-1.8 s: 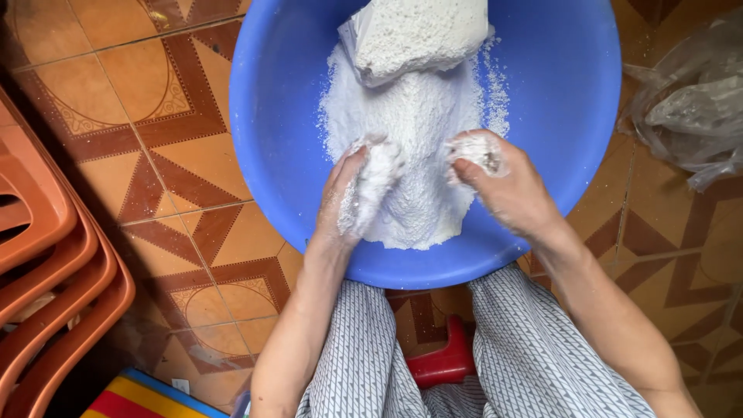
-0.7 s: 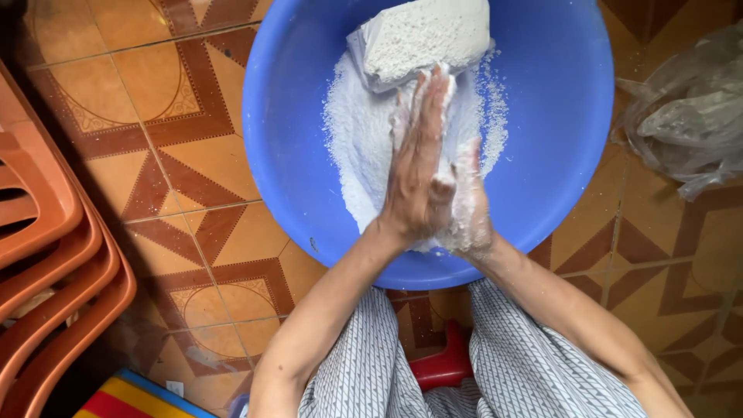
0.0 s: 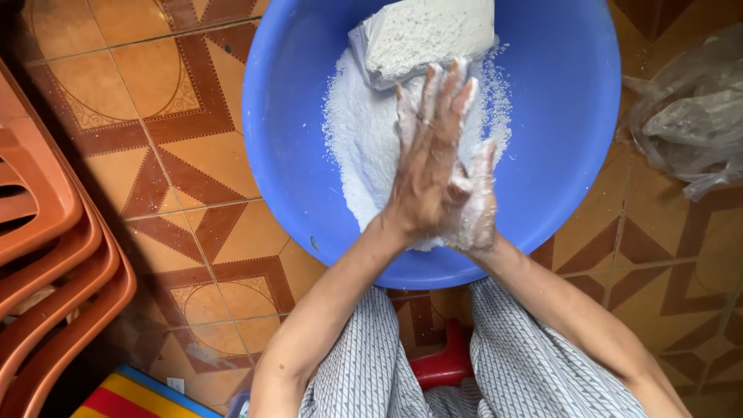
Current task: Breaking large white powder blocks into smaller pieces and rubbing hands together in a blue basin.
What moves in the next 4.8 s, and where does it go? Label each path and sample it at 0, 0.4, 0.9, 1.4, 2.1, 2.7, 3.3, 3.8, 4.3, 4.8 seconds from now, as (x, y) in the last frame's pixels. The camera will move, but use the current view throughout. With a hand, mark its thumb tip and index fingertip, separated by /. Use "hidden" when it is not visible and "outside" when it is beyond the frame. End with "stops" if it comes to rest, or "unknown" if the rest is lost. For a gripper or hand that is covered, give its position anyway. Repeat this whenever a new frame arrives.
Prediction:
loose white powder: (411, 157) (404, 158) (430, 144) (432, 148) (408, 153) (414, 163) (411, 159) stops
left hand: (466, 199)/(461, 109) (456, 189)/(459, 106) (403, 165)/(381, 88) (332, 97)/(305, 38) (357, 180)/(342, 149) (370, 186)/(358, 204) (368, 132)/(415, 125) (471, 214)/(463, 132) (464, 200)/(466, 119) (496, 215)/(490, 131)
right hand: (500, 169)/(479, 109) (477, 185)/(454, 117) (461, 166)/(408, 111) (441, 199)/(407, 134) (479, 182)/(473, 156) (460, 187)/(469, 204) (413, 178)/(406, 141) (488, 162)/(446, 118) (487, 158)/(447, 120) (507, 177)/(490, 125)

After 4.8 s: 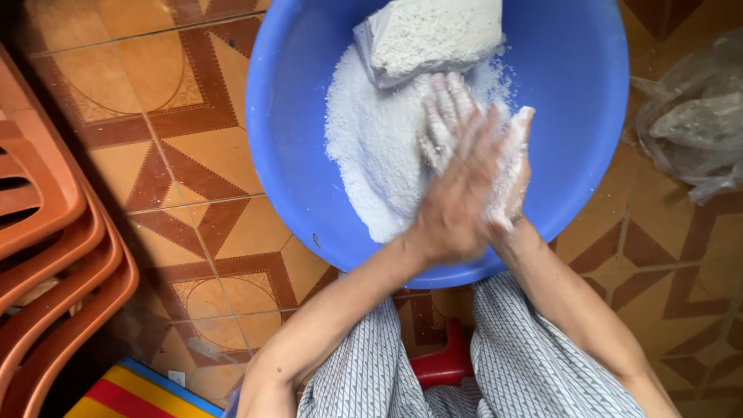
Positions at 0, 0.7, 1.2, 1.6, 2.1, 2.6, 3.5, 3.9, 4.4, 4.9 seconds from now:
left hand: (497, 213)/(492, 129) (487, 203)/(489, 131) (453, 170)/(440, 95) (341, 74)/(326, 84) (367, 215)/(352, 172) (376, 178)/(365, 199) (402, 176)/(420, 119) (437, 187)/(431, 109) (477, 218)/(478, 140) (484, 219)/(512, 139)
right hand: (508, 175)/(491, 123) (506, 142)/(459, 100) (500, 159)/(444, 115) (503, 68)/(491, 90) (462, 214)/(462, 182) (464, 192)/(476, 208) (437, 167)/(423, 120) (460, 171)/(434, 132) (503, 143)/(453, 97) (494, 212)/(491, 137)

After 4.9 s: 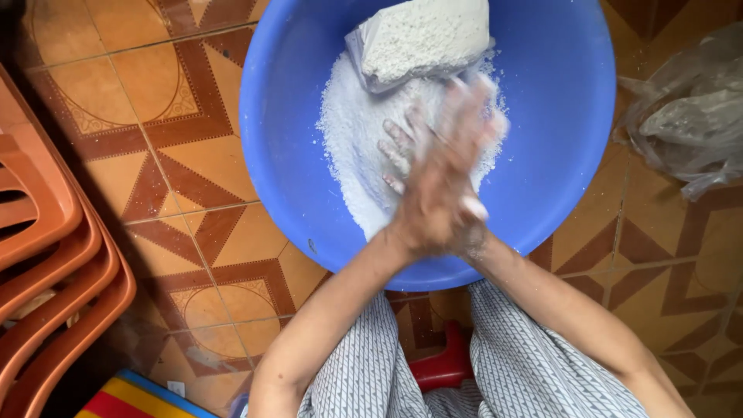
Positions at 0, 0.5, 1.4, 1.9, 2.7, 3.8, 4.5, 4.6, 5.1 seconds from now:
loose white powder: (402, 157) (405, 163) (430, 154) (424, 158) (400, 166) (421, 159) (410, 158) stops
left hand: (482, 220)/(508, 141) (441, 175)/(438, 103) (398, 155)/(385, 101) (345, 103)/(340, 71) (366, 233)/(359, 210) (397, 166)/(427, 124) (474, 217)/(480, 134) (460, 202)/(461, 122) (489, 226)/(496, 152)
right hand: (491, 214)/(488, 140) (504, 156)/(445, 108) (459, 192)/(415, 128) (454, 211)/(422, 149) (465, 212)/(452, 199) (459, 126)/(413, 115) (481, 191)/(463, 128) (485, 186)/(464, 123) (511, 130)/(445, 94)

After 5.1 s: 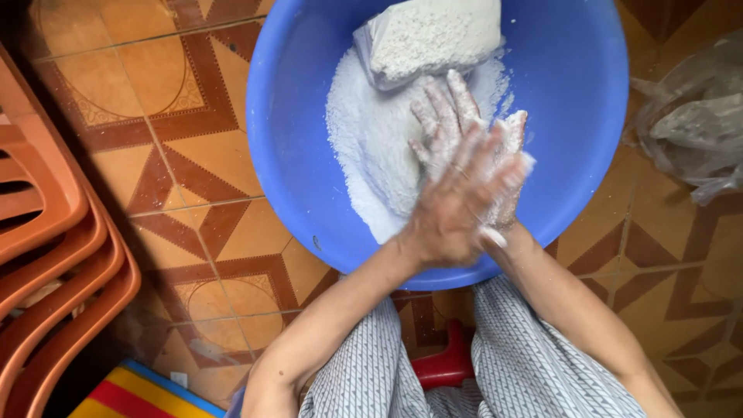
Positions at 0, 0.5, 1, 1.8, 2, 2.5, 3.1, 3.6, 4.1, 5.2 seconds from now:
left hand: (490, 227)/(497, 151) (470, 197)/(484, 127) (427, 178)/(412, 107) (337, 114)/(333, 90) (362, 198)/(347, 165) (379, 184)/(375, 188) (359, 131)/(397, 126) (470, 212)/(460, 130) (454, 188)/(448, 108) (416, 155)/(403, 83)
right hand: (513, 128)/(446, 90) (494, 179)/(460, 119) (501, 157)/(422, 111) (481, 139)/(489, 110) (467, 202)/(468, 183) (465, 190)/(473, 206) (407, 168)/(402, 139) (484, 159)/(454, 118) (487, 153)/(439, 114) (491, 136)/(431, 99)

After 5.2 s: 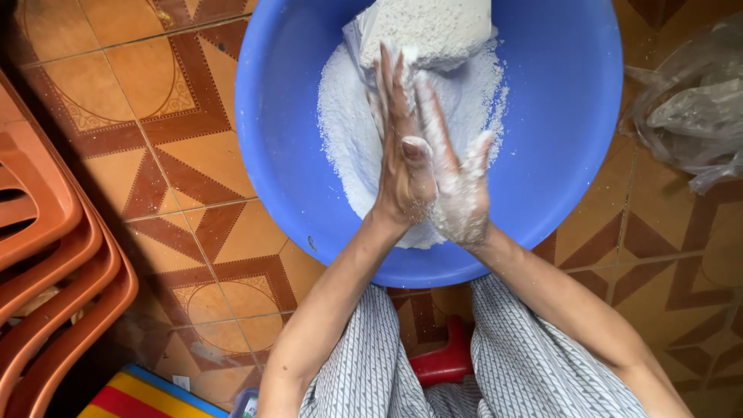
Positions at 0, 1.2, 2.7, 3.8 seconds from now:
loose white powder: (409, 156) (414, 150) (410, 140) (412, 166)
left hand: (413, 153)/(400, 80) (376, 214)/(364, 172) (420, 176)/(395, 96) (375, 93)/(326, 1)
right hand: (491, 133)/(429, 95) (474, 206)/(461, 178) (445, 125)/(398, 109) (402, 117)/(414, 56)

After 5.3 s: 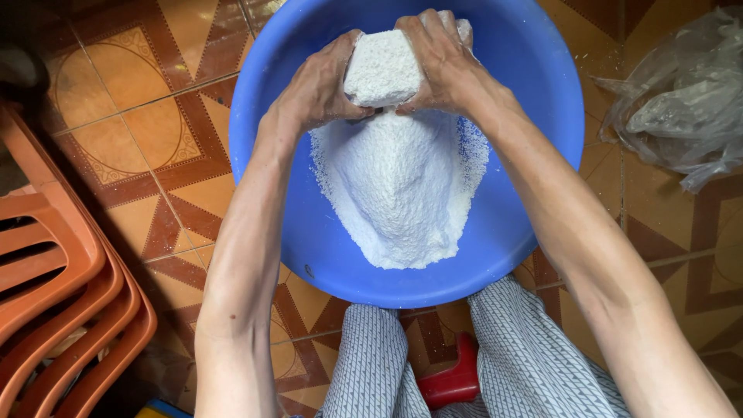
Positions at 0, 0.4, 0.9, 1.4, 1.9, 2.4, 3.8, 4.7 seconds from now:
large white powder block: (401, 66) (401, 67) (400, 65) (400, 67) (402, 65) (385, 72) (401, 67) (401, 67)
left hand: (365, 115)/(358, 33) (386, 122)/(370, 27) (376, 114)/(375, 31) (381, 117)/(374, 40) (381, 118)/(360, 40) (329, 184)/(304, 136) (344, 122)/(347, 116) (319, 135)/(322, 129)
right hand: (404, 117)/(396, 29) (405, 116)/(398, 27) (404, 119)/(397, 29) (402, 118)/(394, 32) (400, 119)/(393, 32) (406, 120)/(391, 24) (438, 144)/(428, 144) (433, 147)/(422, 149)

